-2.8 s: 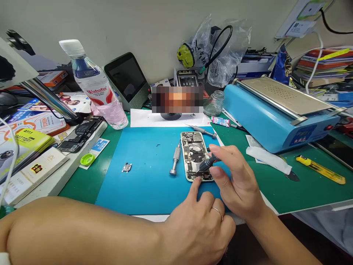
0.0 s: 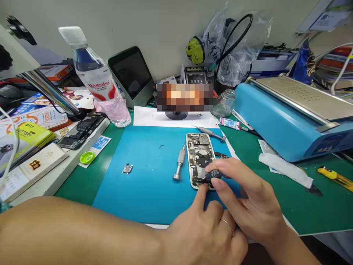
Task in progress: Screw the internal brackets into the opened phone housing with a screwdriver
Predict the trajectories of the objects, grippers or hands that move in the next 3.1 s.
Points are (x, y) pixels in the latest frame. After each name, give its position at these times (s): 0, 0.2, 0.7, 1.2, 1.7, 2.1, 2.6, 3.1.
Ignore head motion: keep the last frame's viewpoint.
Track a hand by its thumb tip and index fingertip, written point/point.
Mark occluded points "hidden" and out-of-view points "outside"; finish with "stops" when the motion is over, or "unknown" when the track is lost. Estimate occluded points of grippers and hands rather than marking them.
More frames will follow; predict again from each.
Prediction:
dark gray precision screwdriver: (212, 175) (213, 174) (228, 171) (222, 173) (221, 171) (221, 171) (220, 169) (223, 168)
left hand: (239, 240)/(230, 224) (241, 235)/(232, 224) (239, 240)/(225, 232) (239, 240)/(227, 229) (239, 240)/(228, 230) (239, 240)/(228, 230) (239, 241)/(225, 231) (238, 242)/(225, 233)
right hand: (216, 180)/(214, 162) (217, 179)/(218, 161) (225, 178)/(247, 153) (219, 179)/(234, 155) (218, 178)/(233, 154) (218, 179)/(234, 154) (216, 177)/(231, 152) (219, 177)/(237, 152)

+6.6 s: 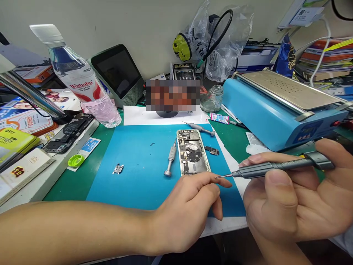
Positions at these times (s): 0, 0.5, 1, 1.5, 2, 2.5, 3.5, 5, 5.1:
dark gray precision screwdriver: hidden hidden (257, 158) (221, 153) (202, 156) (203, 154) (194, 157) (187, 162) (190, 158)
left hand: (214, 183)/(233, 190) (217, 190)/(233, 192) (236, 242)/(220, 236) (224, 227)/(211, 223) (227, 216)/(209, 219) (227, 210)/(208, 221) (224, 215)/(209, 220) (228, 218)/(211, 219) (227, 218)/(212, 217)

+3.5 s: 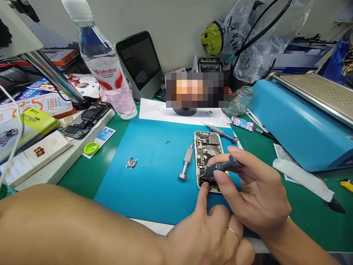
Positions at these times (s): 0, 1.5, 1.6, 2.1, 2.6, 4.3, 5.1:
dark gray precision screwdriver: (220, 167) (216, 172) (225, 168) (227, 171) (220, 174) hidden (303, 144)
right hand: (215, 174)/(231, 148) (223, 174)/(220, 156) (224, 173)/(220, 156) (223, 175)/(219, 162) (221, 175)/(221, 160) (276, 184)/(341, 139) (265, 143)/(254, 133)

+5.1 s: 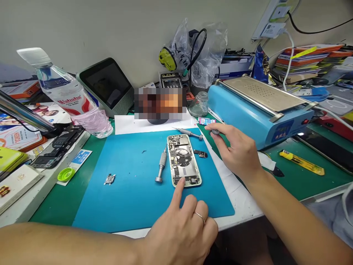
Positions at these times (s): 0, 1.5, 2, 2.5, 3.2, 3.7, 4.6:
dark gray precision screwdriver: (216, 132) hidden hidden (211, 139) stops
small black phone component: (201, 154) (201, 154) (201, 154) (200, 152) (193, 174) (192, 175) (193, 177)
left hand: (212, 231)/(200, 230) (214, 218)/(199, 225) (214, 222)/(200, 225) (213, 219)/(200, 222) (211, 225)/(200, 225) (213, 226)/(201, 222) (213, 234)/(202, 224)
right hand: (214, 134)/(204, 128) (208, 141)/(202, 145) (209, 140)/(204, 146) (203, 154)/(199, 151) (197, 175)/(193, 172) (194, 177)/(192, 175) (197, 177)/(192, 177)

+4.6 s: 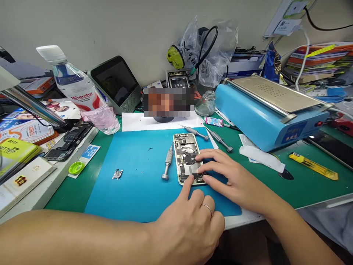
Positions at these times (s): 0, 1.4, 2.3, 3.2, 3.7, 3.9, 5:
left hand: (218, 233)/(207, 223) (219, 226)/(207, 220) (217, 224)/(207, 222) (217, 224)/(207, 221) (218, 227)/(207, 221) (218, 223)/(208, 220) (219, 224)/(208, 220)
right hand: (203, 176)/(198, 177) (202, 175)/(195, 173) (201, 175)/(196, 174) (200, 175)/(194, 175) (202, 175)/(194, 177) (202, 175)/(195, 177) (200, 169)/(194, 173)

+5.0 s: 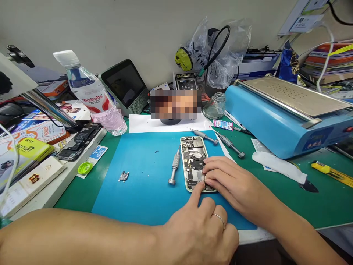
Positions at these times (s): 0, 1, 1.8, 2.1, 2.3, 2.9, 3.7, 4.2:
left hand: (232, 239)/(219, 233) (234, 247)/(220, 236) (231, 248)/(219, 238) (231, 250)/(218, 235) (232, 250)/(219, 234) (236, 244)/(219, 229) (237, 231)/(218, 227) (231, 221)/(218, 229)
right hand: (210, 176)/(203, 180) (223, 161)/(216, 164) (225, 161)/(219, 160) (218, 182)/(210, 183) (218, 186)/(208, 185) (217, 187)/(204, 184) (216, 186)/(205, 180) (216, 185)/(205, 180)

